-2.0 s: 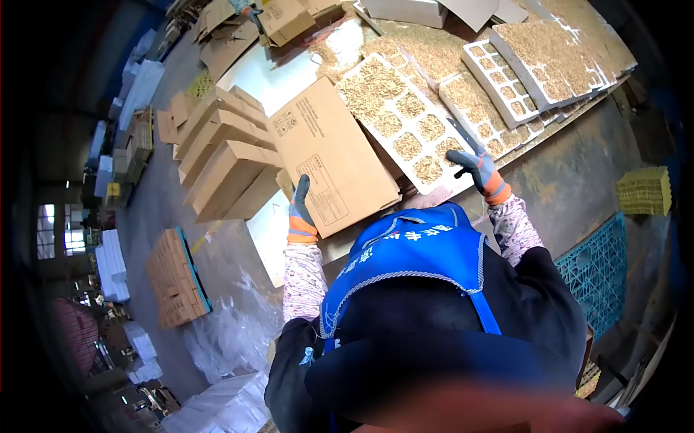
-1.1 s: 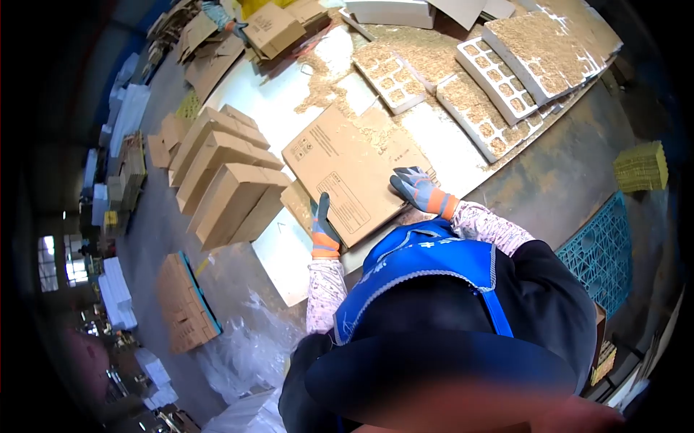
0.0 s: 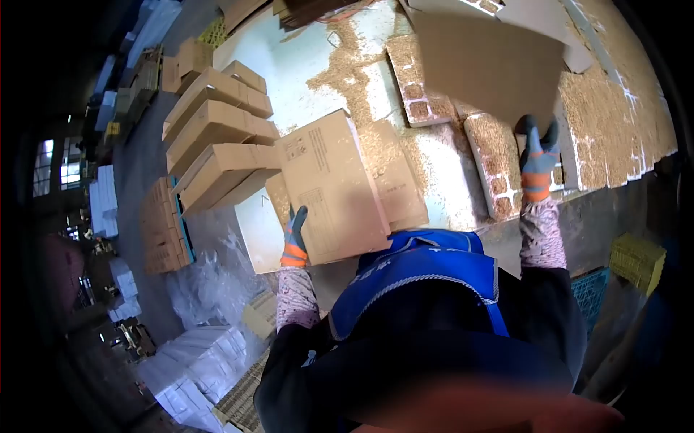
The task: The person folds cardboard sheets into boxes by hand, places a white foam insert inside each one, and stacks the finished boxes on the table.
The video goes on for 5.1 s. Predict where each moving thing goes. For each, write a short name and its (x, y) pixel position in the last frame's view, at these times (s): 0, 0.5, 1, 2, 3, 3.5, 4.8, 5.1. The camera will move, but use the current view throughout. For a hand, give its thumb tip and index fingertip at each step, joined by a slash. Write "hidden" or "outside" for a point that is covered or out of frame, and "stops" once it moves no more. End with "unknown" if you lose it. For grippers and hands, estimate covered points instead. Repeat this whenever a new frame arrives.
brown printed cardboard box: (331, 186) (321, 190) (332, 225) (292, 201) (307, 224) (317, 212) (227, 238) (251, 207)
white foam tray with husks: (367, 168) (349, 149) hidden hidden hidden hidden hidden hidden
brown cardboard sheet: (490, 67) (414, 210) (364, 190) (298, 166) (303, 218) (324, 212) (223, 239) (248, 207)
left hand: (301, 210)/(310, 200) (289, 211)/(306, 201) (297, 233)/(312, 224) (293, 234)/(304, 208) (278, 233)/(271, 221) (304, 235)/(293, 214) (210, 253)/(220, 246) (227, 224)/(229, 216)
right hand: (534, 122)/(538, 108) (477, 213)/(482, 184) (353, 197)/(366, 169) (346, 253)/(359, 202) (336, 207)/(336, 174) (376, 158)/(374, 130) (227, 232)/(230, 218) (263, 188)/(272, 186)

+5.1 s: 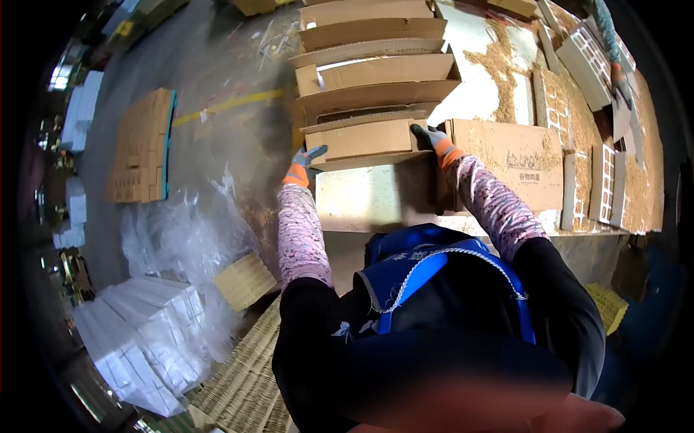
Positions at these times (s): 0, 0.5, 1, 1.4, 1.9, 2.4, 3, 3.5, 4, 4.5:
brown printed cardboard box: (365, 141) (382, 140) stops
brown printed cardboard box: (507, 165) (507, 165) (520, 174) (561, 187) (560, 187) (580, 194) (576, 203) (576, 190) (562, 159) (533, 174)
white foam tray with husks: (553, 106) (553, 106) (553, 106) (553, 106) (553, 106) (553, 106) (553, 106) (553, 110) (538, 107) (552, 138)
left hand: (318, 150)/(314, 142) (308, 161)/(305, 148) (482, 218)/(459, 194) (519, 197)/(498, 179) (533, 191)/(510, 180) (561, 179)/(571, 152) (546, 210)/(543, 173) (550, 217)/(567, 178) (549, 206)/(528, 172) (510, 195)/(504, 182)
right hand: (410, 125)/(411, 129) (516, 160)/(500, 142) (551, 208)/(561, 190) (611, 184)/(600, 178) (599, 168)/(609, 145) (612, 193)/(607, 178) (594, 217)/(594, 195) (577, 135)/(578, 131) (552, 139)/(547, 138) (570, 172)/(575, 163)

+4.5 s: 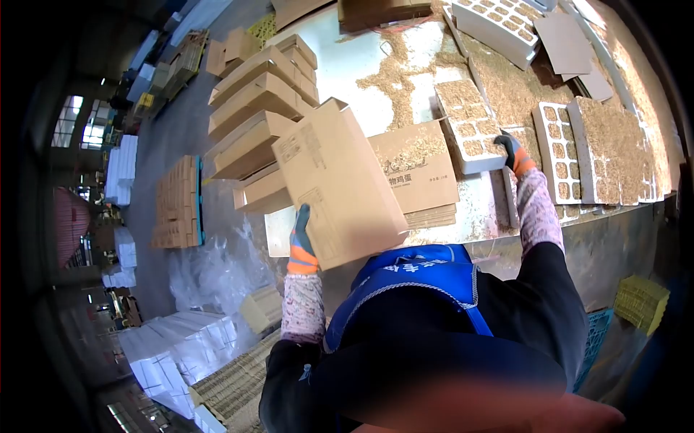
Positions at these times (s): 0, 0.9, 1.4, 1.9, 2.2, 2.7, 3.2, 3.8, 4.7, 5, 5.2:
brown printed cardboard box: (338, 184) (357, 174) (387, 152) (388, 150) (384, 156) (367, 175) (363, 181) (373, 175) (371, 174) (368, 174) (364, 174)
white foam tray with husks: (471, 124) (422, 151) (415, 157) (406, 171) (415, 164) hidden hidden hidden hidden hidden hidden
gray cardboard sheet: (564, 43) (564, 43) (564, 43) (557, 44) (487, 110) (445, 157) (459, 157) (448, 164) (427, 164) (415, 176) hidden
left hand: (304, 210)/(318, 199) (339, 174)/(353, 166) (351, 173)/(349, 161) (345, 175)/(348, 169) (350, 173)/(348, 160) (352, 173)/(348, 158) (350, 175)/(343, 160) stops
right hand: (494, 156)/(494, 142) (423, 198)/(427, 174) (487, 113)/(481, 114) (537, 74)/(542, 69) (496, 160)/(503, 149) (472, 194)/(482, 179) (482, 190)/(491, 178) (480, 193)/(483, 175) (452, 187)/(448, 173) (434, 181)/(430, 167) (417, 168)/(416, 150)

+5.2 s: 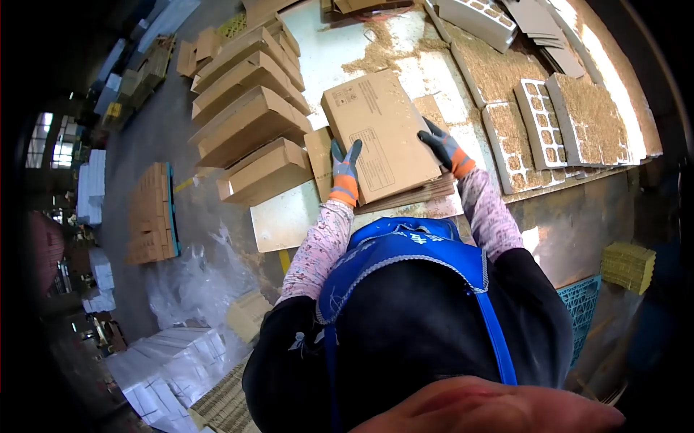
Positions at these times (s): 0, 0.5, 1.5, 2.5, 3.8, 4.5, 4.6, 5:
brown printed cardboard box: (265, 172) (265, 172) (265, 172) (265, 172) (265, 172) (253, 183) (245, 188) (260, 197)
brown printed cardboard box: (380, 136) (370, 121) (379, 144) (384, 148) (390, 165) (353, 152) (326, 150) (254, 174)
white foam tray with husks: hidden (343, 94) (384, 130) (405, 139) (373, 154) (339, 139) (307, 140) (229, 170)
gray cardboard sheet: hidden hidden (381, 147) (404, 157) (375, 166) (344, 157) (311, 155) (235, 181)
left hand: (356, 147)/(344, 138) (366, 154)/(381, 147) (370, 156)/(366, 136) (378, 161)/(370, 149) (291, 149)/(289, 131) (250, 205)/(232, 189) (249, 205)/(230, 190) (249, 204)/(230, 196)
right hand: (427, 132)/(420, 118) (389, 145)/(371, 119) (395, 144)/(404, 129) (430, 154)/(444, 145) (452, 195)/(427, 185) (414, 149)/(416, 142) (377, 154)/(384, 139) (288, 160)/(274, 144)

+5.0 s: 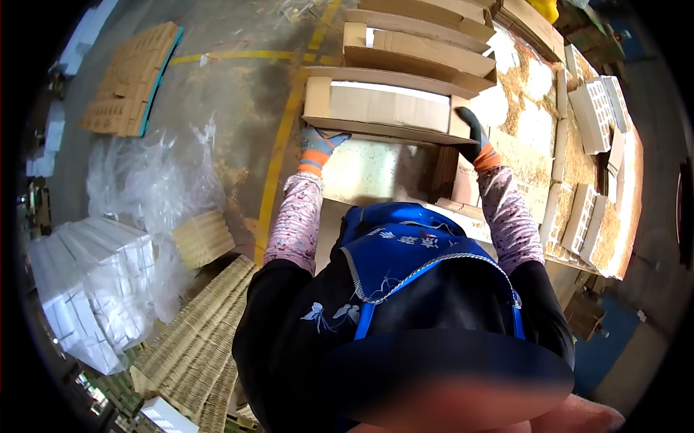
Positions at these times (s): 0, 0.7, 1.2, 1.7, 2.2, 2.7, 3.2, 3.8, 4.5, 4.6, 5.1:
brown printed cardboard box: (374, 137) (383, 134) (356, 118) stops
brown printed cardboard box: (387, 108) (395, 98) stops
white foam tray with husks: (388, 90) (407, 82) stops
gray cardboard sheet: (387, 108) (403, 97) (412, 99) (412, 99) (412, 99) (412, 99) (412, 99) hidden hidden hidden hidden
brown printed cardboard box: (510, 173) (510, 173) (494, 170) (514, 184) (559, 219) (571, 216) (572, 217) (570, 177) (537, 194) stops
white foam tray with husks: (602, 233) (602, 233) (602, 233) (602, 233) (602, 233) (602, 233) (602, 233) (601, 230) (584, 238) (582, 233) (571, 215)
left hand: (349, 135)/(322, 109) (351, 125)/(333, 109) (396, 164)/(396, 158) (453, 177)/(453, 174) (543, 221)/(530, 192) (567, 200)/(546, 193) (567, 209)/(582, 186) (579, 203)/(585, 172) (543, 195)/(538, 196) (544, 195)/(539, 194) (548, 199)/(544, 198)
right hand: (452, 131)/(458, 108) (449, 145)/(467, 106) (540, 207)/(544, 204) (549, 224)/(548, 220) (586, 245)/(587, 235) (599, 227)/(602, 211) (598, 235)/(592, 226) (585, 254)/(592, 256) (584, 258)/(585, 251) (581, 255)/(584, 250) (575, 249)/(577, 233)

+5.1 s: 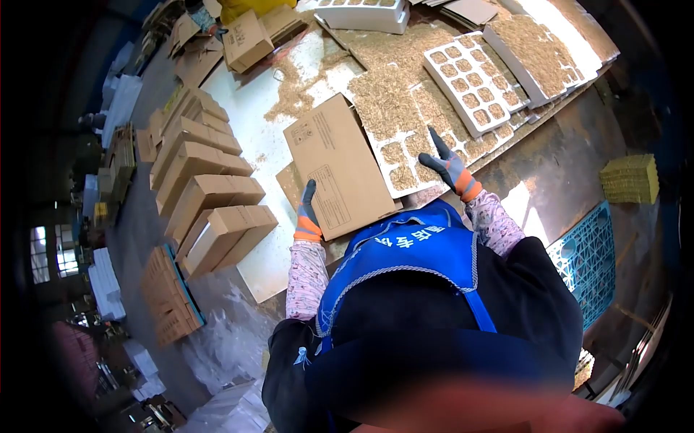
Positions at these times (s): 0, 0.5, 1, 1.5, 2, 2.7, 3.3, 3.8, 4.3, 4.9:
brown printed cardboard box: (339, 168) (343, 162) (353, 159) (349, 163) (348, 166) (337, 163) (332, 171) (326, 161) (351, 159) (365, 167)
white foam tray with husks: (396, 130) (368, 126) (374, 132) (380, 138) (374, 145) (364, 156) (395, 205) (373, 178) (350, 150) (376, 158)
gray-brown cardboard sheet: hidden hidden hidden outside outside (402, 40) (382, 128) (379, 149) (355, 167) hidden
left hand: (314, 183)/(330, 175) (321, 178)/(332, 172) (331, 178)/(338, 177) (330, 178)/(336, 175) (328, 183)/(332, 180) (314, 183)/(328, 173) (313, 194)/(326, 180) (307, 198)/(319, 178) (384, 201)/(391, 183) (355, 190)/(340, 171)
right hand: (421, 159)/(428, 131) (394, 168)/(386, 154) (369, 121)/(359, 119) (396, 73)/(395, 69) (422, 12)/(417, 2) outside (377, 73)/(375, 63) (370, 108)/(358, 95) (395, 116)/(382, 113) (396, 120)/(385, 107)

